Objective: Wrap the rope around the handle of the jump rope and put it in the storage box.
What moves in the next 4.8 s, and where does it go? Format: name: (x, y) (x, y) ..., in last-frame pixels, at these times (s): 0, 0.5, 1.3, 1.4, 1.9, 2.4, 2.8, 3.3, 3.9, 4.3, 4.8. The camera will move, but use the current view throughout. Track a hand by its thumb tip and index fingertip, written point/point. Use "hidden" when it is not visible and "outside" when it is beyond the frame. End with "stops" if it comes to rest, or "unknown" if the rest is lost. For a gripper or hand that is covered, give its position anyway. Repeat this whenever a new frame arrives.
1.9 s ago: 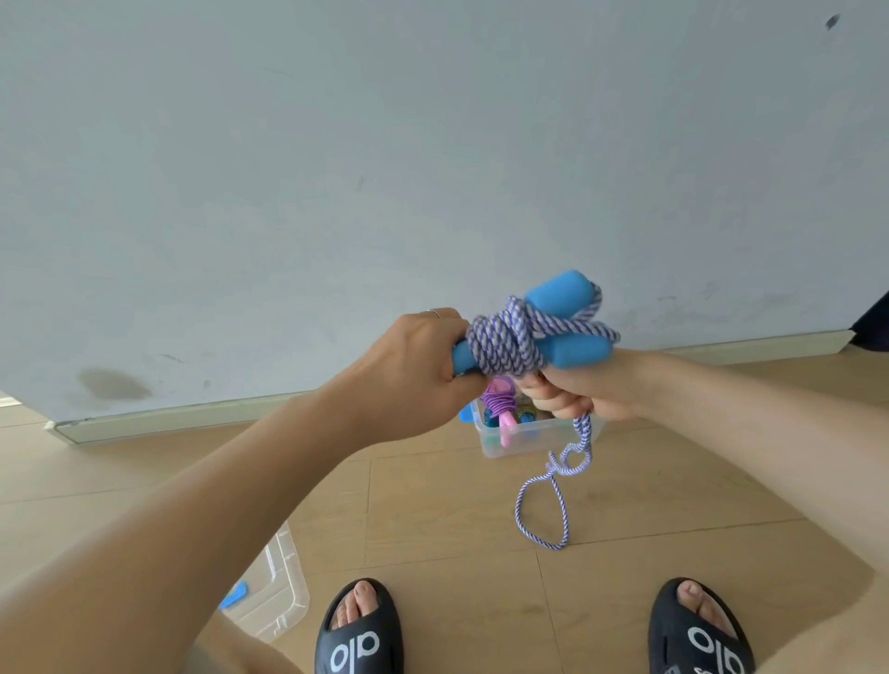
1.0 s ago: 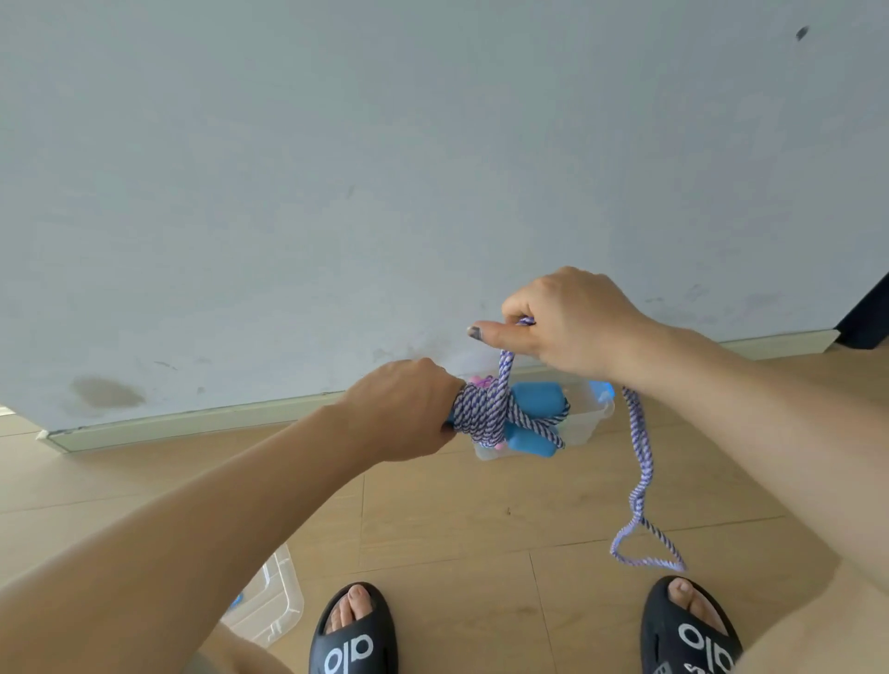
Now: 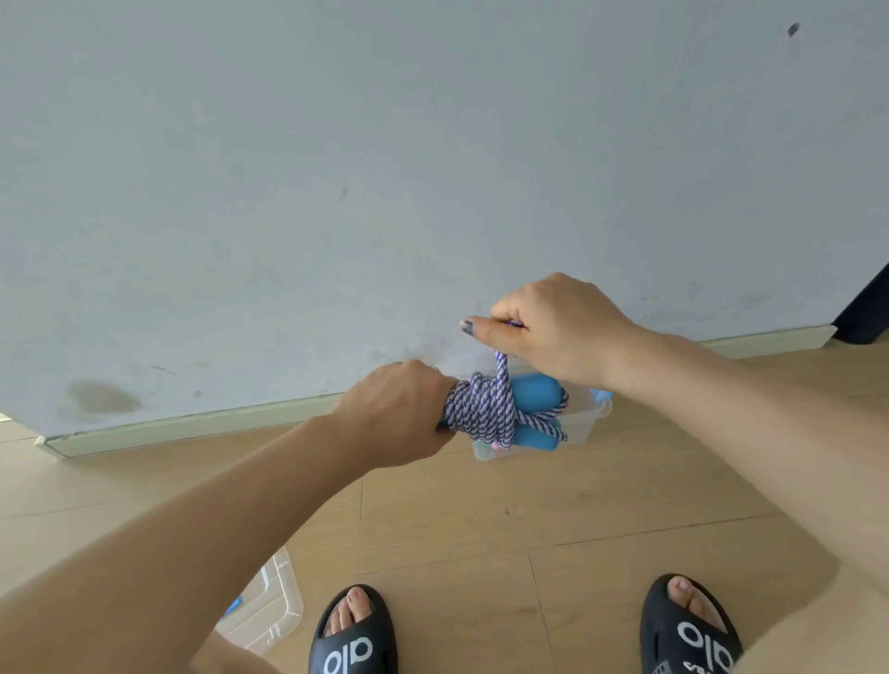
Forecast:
blue-handled jump rope with striped cord: (485, 410) (454, 315) (509, 412) (487, 366) (438, 339) (476, 356) (473, 352) (467, 348) (449, 333) stops
left hand: (454, 408)/(443, 408) (455, 358)/(423, 369) (482, 406)/(464, 407) (474, 390)/(437, 396) (428, 372)/(405, 381) (509, 417)/(441, 402) (519, 384)/(457, 338) (506, 360)/(447, 343) (481, 346)/(425, 326) (484, 359)/(430, 328) (486, 352)/(432, 321)
right hand: (467, 318)/(539, 330) (477, 353)/(482, 402) (461, 323)/(524, 341) (488, 347)/(518, 359) (480, 339)/(534, 365) (480, 291)/(539, 328) (479, 282)/(539, 327) (487, 295)/(538, 335) (499, 332)/(499, 351) (503, 359)/(515, 354) (501, 354)/(495, 342)

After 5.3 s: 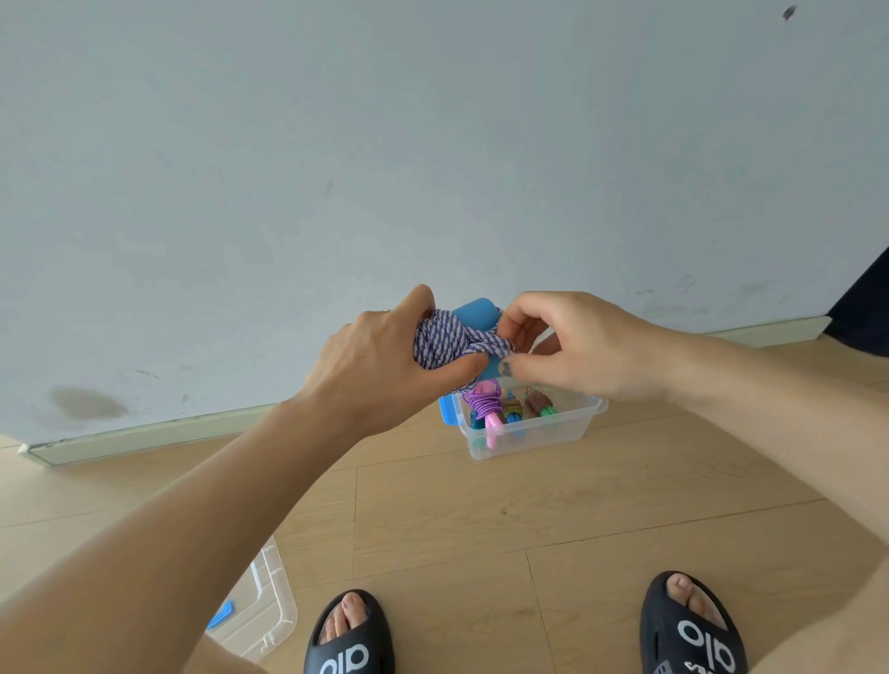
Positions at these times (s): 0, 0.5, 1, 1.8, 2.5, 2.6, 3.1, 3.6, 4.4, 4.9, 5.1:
blue-handled jump rope with striped cord: (444, 341) (446, 338) (451, 326) (454, 353) (457, 363) (458, 362) (457, 337) (461, 327) (477, 357) (474, 366) (490, 385)
left hand: (480, 350)/(426, 330) (483, 354)/(426, 321) (487, 335)/(426, 325) (470, 346)/(478, 334) (487, 357)/(471, 343) (489, 351)/(471, 343) (468, 318)/(461, 318) (465, 312)/(448, 306) (506, 376)/(467, 331) (506, 359)/(468, 339) (521, 375)/(470, 352)
right hand: (503, 360)/(501, 345) (503, 353)/(504, 350) (507, 314)/(513, 315) (495, 358)/(483, 338) (508, 358)/(491, 338) (507, 355)/(488, 338) (495, 331)/(480, 310) (491, 311)/(495, 311) (501, 329)/(505, 338) (527, 352)/(518, 347) (530, 334)/(527, 331)

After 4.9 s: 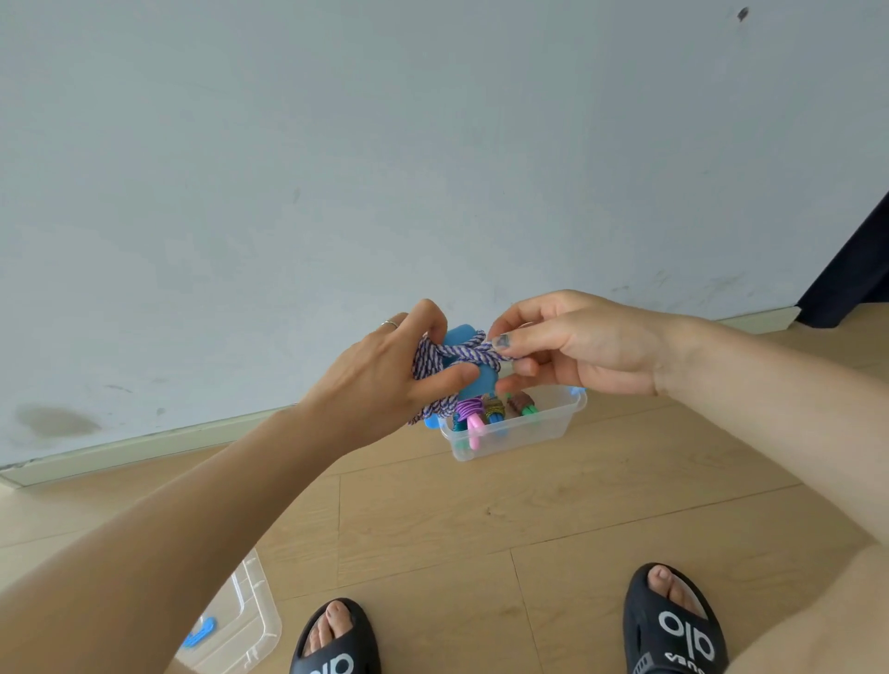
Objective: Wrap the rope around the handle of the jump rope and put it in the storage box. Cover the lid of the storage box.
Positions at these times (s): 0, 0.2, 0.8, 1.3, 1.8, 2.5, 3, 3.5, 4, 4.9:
blue-handled jump rope with striped cord: (442, 371) (462, 389) (516, 360) (518, 389) stops
clear plastic lid with blue handle: (226, 623) (226, 623) (226, 623) (226, 623) (226, 623) (214, 574) (312, 487) (299, 464) (435, 352) (502, 357)
left hand: (473, 363)/(435, 344) (490, 378)/(441, 356) (503, 345)/(510, 359) (508, 390)/(512, 399) (383, 388)/(390, 387) (288, 581)/(249, 590) (325, 525)/(267, 517) (283, 475)/(262, 488) (383, 351)/(355, 324) (444, 409)/(438, 417)
right hand: (493, 355)/(485, 351) (499, 336)/(496, 334) (509, 338)/(510, 349) (517, 375)/(522, 385) (436, 378)/(432, 382) (295, 528)/(319, 518) (362, 480)/(388, 482) (344, 463)/(357, 465) (491, 390)/(485, 399) (567, 393)/(595, 387)

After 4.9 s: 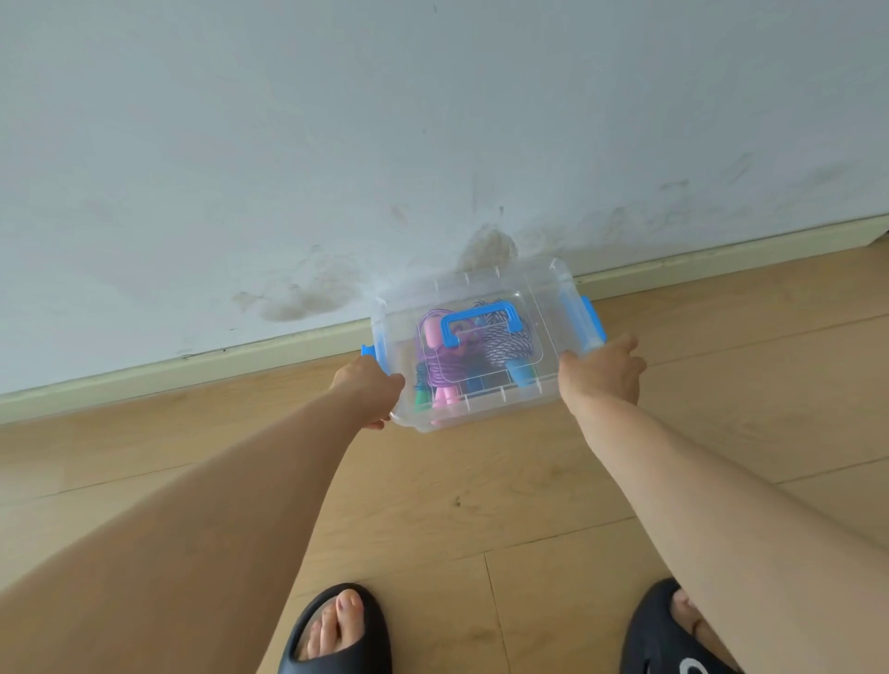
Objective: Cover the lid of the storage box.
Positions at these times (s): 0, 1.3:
left hand: (393, 377)/(386, 386) (404, 359)/(362, 345)
right hand: (577, 354)/(618, 343) (583, 326)/(594, 307)

